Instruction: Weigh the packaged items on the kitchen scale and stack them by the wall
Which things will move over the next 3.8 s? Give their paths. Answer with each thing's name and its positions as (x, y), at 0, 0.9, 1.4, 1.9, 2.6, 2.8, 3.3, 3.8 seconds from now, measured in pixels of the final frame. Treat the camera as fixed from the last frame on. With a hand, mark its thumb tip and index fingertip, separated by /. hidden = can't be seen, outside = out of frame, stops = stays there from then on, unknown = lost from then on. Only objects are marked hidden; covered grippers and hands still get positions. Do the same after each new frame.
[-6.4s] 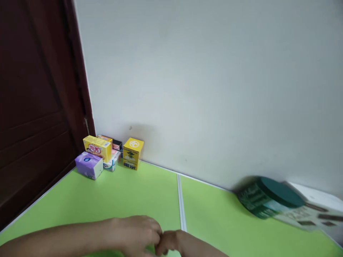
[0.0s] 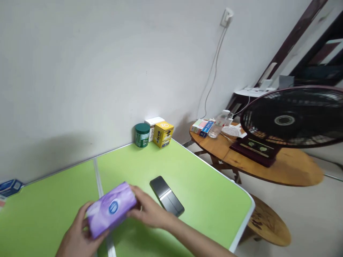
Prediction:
purple tissue pack: (111, 208) (153, 142) (152, 145) stops
long yellow snack box: hidden hidden outside outside outside outside outside (108, 211)
left hand: (103, 223)/(94, 205) (150, 148)/(144, 140) (135, 184)/(135, 171) outside outside outside unknown
right hand: (128, 219)/(124, 187) (157, 153)/(158, 145) (148, 162)/(147, 157) outside/(9, 246) outside (26, 245)/(36, 220) outside/(101, 226) (135, 211)/(129, 189)

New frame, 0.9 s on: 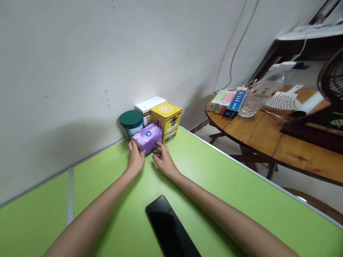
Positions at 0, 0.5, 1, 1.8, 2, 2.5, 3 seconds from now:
left hand: (143, 149)/(133, 137) (113, 222)/(116, 193) outside outside unknown
right hand: (154, 155)/(155, 142) (134, 180)/(135, 167) outside outside outside unknown

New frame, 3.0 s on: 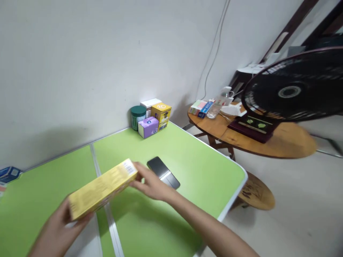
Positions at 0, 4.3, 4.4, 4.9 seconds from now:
long yellow snack box: (103, 189) (166, 129) stops
orange soap box: hidden (108, 187) (126, 155) (152, 94)
right hand: (131, 188)/(125, 169) (127, 195)/(122, 162) (140, 158)/(137, 142) (158, 94)/(156, 95)

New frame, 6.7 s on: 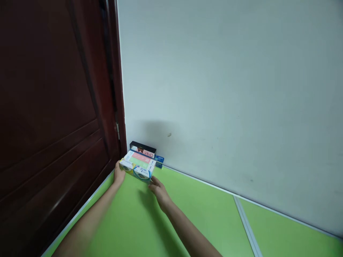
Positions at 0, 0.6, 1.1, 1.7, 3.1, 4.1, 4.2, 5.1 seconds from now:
small yellow and white soap box: (126, 166) (140, 207) hidden hidden hidden hidden hidden hidden
small blue and white soap box: (142, 173) (173, 208) outside outside hidden hidden hidden hidden
light green toothpaste box: (138, 163) (138, 163) (138, 163) (138, 163) (138, 163) (138, 163) (138, 163) (143, 173)
left hand: (124, 169)/(121, 159) (132, 209)/(132, 197) outside outside unknown
right hand: (149, 186)/(149, 174) (182, 217)/(179, 206) outside unknown

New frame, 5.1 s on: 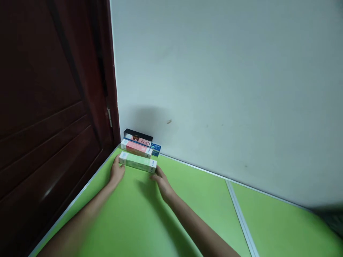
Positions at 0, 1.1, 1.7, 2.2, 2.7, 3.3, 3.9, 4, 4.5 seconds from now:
light green toothpaste box: (138, 163) outside outside hidden hidden hidden hidden hidden hidden

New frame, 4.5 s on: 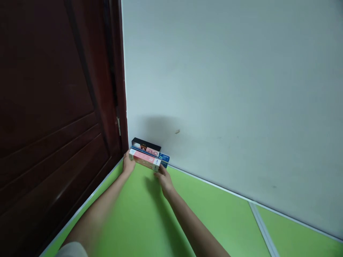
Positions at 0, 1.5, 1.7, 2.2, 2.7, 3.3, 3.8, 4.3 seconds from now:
pink toothpaste box: (145, 159) hidden hidden hidden hidden hidden outside outside

